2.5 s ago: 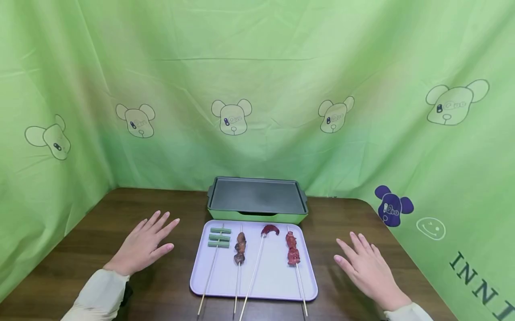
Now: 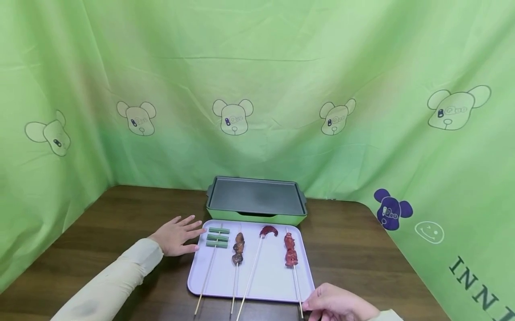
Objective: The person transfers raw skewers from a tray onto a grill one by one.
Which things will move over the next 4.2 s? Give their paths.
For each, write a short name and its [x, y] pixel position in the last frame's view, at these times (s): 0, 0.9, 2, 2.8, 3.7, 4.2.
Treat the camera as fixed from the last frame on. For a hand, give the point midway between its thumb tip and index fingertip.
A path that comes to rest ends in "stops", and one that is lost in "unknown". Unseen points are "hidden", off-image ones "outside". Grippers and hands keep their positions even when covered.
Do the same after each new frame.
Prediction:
right hand: [317, 311] [312, 317] [305, 313] [302, 298] [305, 297] [308, 295]

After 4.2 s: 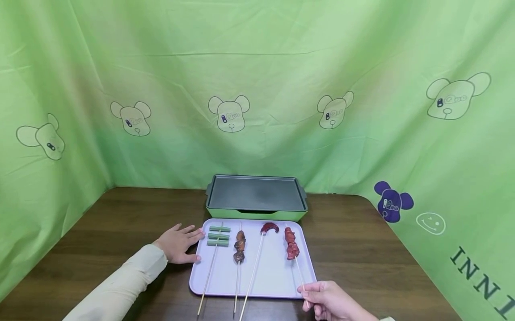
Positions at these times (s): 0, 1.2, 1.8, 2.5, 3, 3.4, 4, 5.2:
red meat skewer: [293, 251] [298, 245] [301, 234] [290, 223] [293, 211] [294, 206] [292, 198] [285, 190]
right hand: [311, 292] [320, 290] [325, 283] [308, 268] [308, 256] [310, 247] [318, 234] [311, 220]

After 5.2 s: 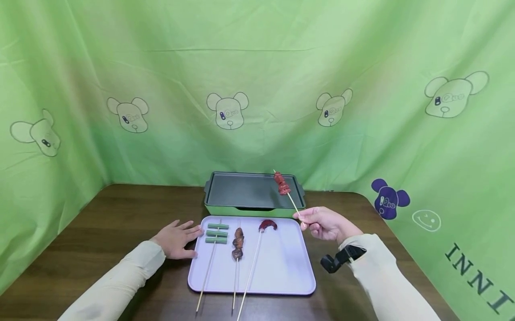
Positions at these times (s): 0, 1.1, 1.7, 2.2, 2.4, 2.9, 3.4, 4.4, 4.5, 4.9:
right hand: [309, 218] [300, 221] [303, 215] [303, 215] [302, 215] [310, 219] [301, 240] [260, 308] [257, 312] [252, 311]

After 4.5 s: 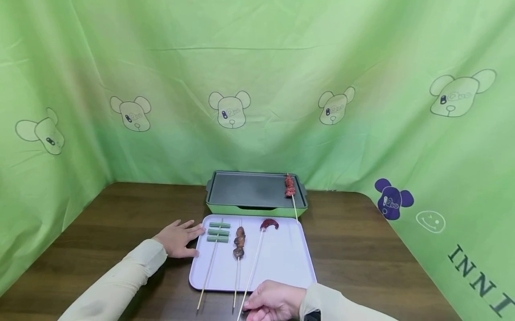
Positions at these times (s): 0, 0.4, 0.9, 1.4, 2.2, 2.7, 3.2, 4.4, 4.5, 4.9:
curved dark red chili skewer: [258, 250] [258, 250] [258, 250] [259, 250] [261, 247] [261, 241] [258, 242] [250, 214] [250, 213] [254, 209]
right hand: [257, 311] [252, 310] [250, 309] [257, 314] [267, 316] [269, 314] [272, 318] [264, 284] [263, 280] [265, 269]

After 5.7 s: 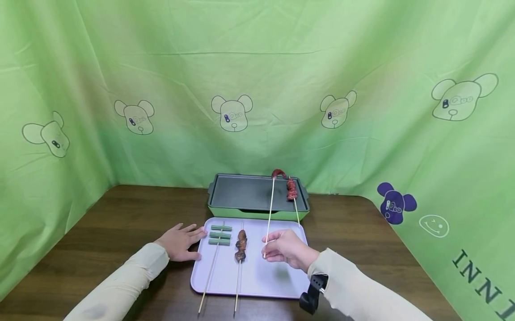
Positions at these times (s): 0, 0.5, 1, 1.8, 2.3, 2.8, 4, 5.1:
right hand: [275, 247] [274, 235] [271, 224] [269, 228] [269, 231] [269, 231] [259, 276] [244, 309]

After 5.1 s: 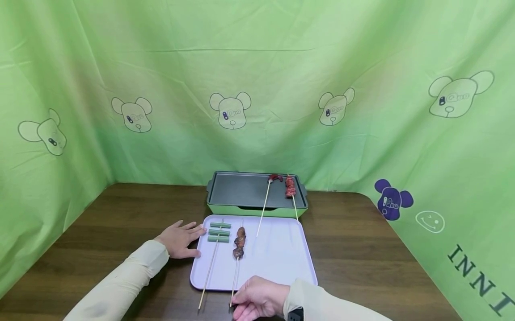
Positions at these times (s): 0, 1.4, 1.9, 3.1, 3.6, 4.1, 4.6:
brown meat skewer: [239, 249] [240, 250] [239, 251] [235, 240] [241, 233] [244, 214] [247, 193]
right hand: [243, 305] [245, 288] [247, 290] [250, 288] [254, 277] [258, 258] [260, 231]

